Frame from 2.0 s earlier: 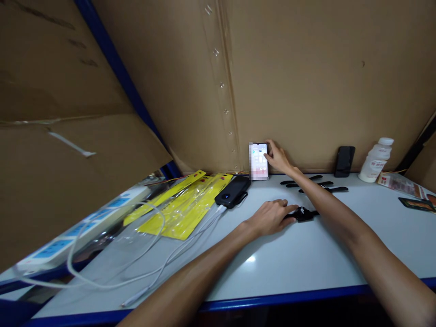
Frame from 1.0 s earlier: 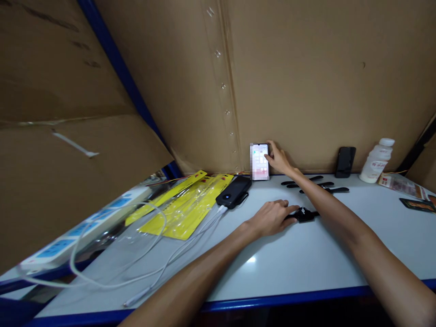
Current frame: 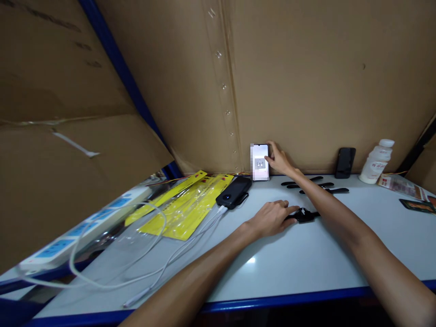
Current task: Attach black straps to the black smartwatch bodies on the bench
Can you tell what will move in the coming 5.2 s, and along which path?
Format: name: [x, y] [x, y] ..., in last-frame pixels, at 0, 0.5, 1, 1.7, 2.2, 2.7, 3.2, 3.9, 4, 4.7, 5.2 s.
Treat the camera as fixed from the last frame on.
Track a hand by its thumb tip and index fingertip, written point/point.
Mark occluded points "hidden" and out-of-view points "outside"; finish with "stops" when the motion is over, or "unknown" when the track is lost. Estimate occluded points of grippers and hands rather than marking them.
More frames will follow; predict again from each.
right hand: [266, 157]/[265, 143] [266, 175]/[266, 154] [266, 174]/[267, 171] [263, 178]/[266, 173] [263, 177]/[266, 172] [263, 177]/[265, 173] [263, 178]/[265, 173] [265, 170]/[266, 172] [267, 166]/[267, 171] stops

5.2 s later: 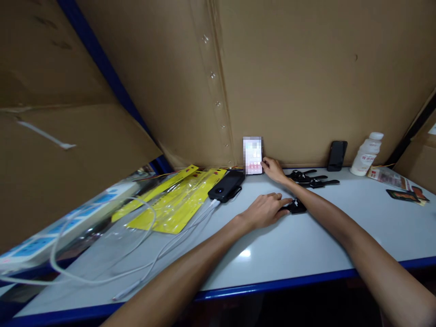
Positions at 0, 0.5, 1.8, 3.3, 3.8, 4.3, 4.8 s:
black smartwatch with straps: [296, 207] [295, 206] [290, 205] [287, 205] [285, 207] [278, 202] [271, 185]
black smartwatch with straps: [317, 184] [317, 184] [317, 184] [317, 184] [322, 185] [325, 185] [338, 198]
black smartwatch with straps: hidden hidden [304, 179] [304, 179] [302, 181] [304, 181] [316, 195]
black smartwatch with straps: hidden hidden [300, 175] [300, 175] [300, 175] [303, 177] [314, 191]
left hand: [287, 210]/[291, 201] [286, 210]/[291, 201] [281, 208]/[285, 204] [280, 207]/[282, 205] [274, 209]/[280, 205] [268, 207]/[272, 201] [265, 191]/[265, 190]
right hand: [261, 162]/[260, 166] [284, 157]/[284, 164] [305, 206]/[297, 208] [288, 201]/[289, 200] [305, 172]/[304, 169] [299, 178]/[295, 176] [314, 190]/[307, 186]

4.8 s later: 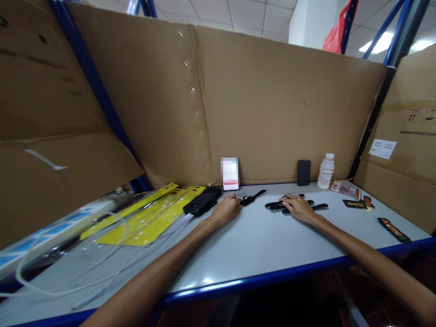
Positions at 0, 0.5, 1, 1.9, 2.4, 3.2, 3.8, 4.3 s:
black smartwatch with straps: [247, 200] [249, 198] [265, 189] stops
black smartwatch with straps: [305, 209] [270, 218] [272, 218] [279, 205] [279, 208] [266, 216] stops
black smartwatch with straps: [287, 207] [257, 218] [258, 217] [270, 204] [263, 207] [265, 202] stops
black smartwatch with straps: [283, 203] [253, 213] [254, 212] [267, 199] stops
left hand: [240, 206]/[241, 205] [244, 202]/[246, 197] [253, 209]/[247, 198] [273, 208]/[269, 189] [256, 216]/[257, 205] [264, 221]/[263, 215] [265, 226]/[261, 219] [265, 225]/[262, 216]
right hand: [284, 202]/[279, 199] [254, 205]/[249, 206] [276, 189]/[278, 197] [288, 198]/[284, 198] [288, 210]/[282, 206] [270, 213]/[265, 212] [270, 212]/[263, 215] [273, 211]/[267, 215]

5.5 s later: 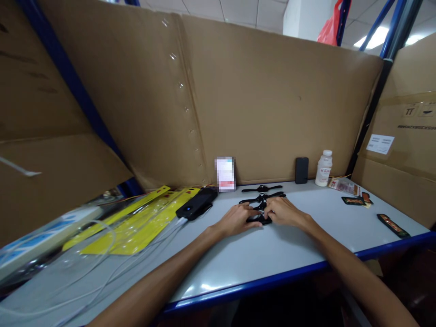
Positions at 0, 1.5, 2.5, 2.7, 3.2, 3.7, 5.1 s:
left hand: [263, 226]/[261, 217] [263, 224]/[259, 217] [263, 226]/[261, 216] [264, 226]/[258, 219] [264, 226]/[256, 221] [263, 223]/[261, 216] [260, 216]/[260, 218]
right hand: [272, 212]/[263, 218] [265, 211]/[264, 213] [265, 216]/[263, 213] [265, 215]/[263, 214] [267, 218]/[262, 219] [269, 214]/[261, 215] [273, 224]/[269, 221]

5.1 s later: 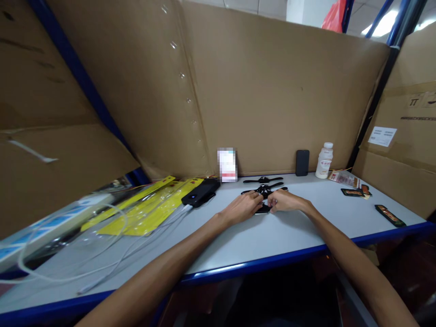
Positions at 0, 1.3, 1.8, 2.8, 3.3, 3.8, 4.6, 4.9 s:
black smartwatch with straps: [264, 208] [261, 210] [264, 210] [252, 198] [248, 196] [245, 194] stops
black smartwatch with straps: [264, 193] [264, 193] [267, 194] [303, 196] [268, 210] [265, 207] [259, 207] [258, 206]
left hand: [261, 204]/[261, 207] [257, 195]/[255, 200] [266, 210]/[272, 210] [255, 199]/[253, 203] [247, 189]/[247, 190] [261, 208]/[260, 204] [265, 213]/[261, 206] [265, 215]/[263, 206]
right hand: [273, 212]/[269, 209] [269, 195]/[272, 199] [280, 194]/[273, 191] [311, 199]/[308, 197] [279, 212]/[275, 208] [264, 203]/[268, 204] [265, 206]/[261, 207] [266, 204]/[264, 204]

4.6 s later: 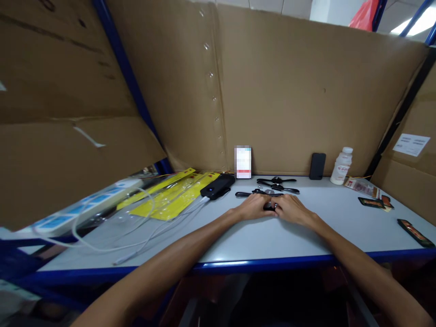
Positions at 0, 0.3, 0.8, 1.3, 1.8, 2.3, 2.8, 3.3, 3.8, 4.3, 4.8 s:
right hand: [277, 206]/[272, 207] [278, 204]/[276, 204] [275, 204]/[277, 204] [277, 205]/[276, 204] [275, 204]/[278, 204] [274, 208]/[273, 205] [276, 205]/[276, 203] [283, 203]/[278, 206] stops

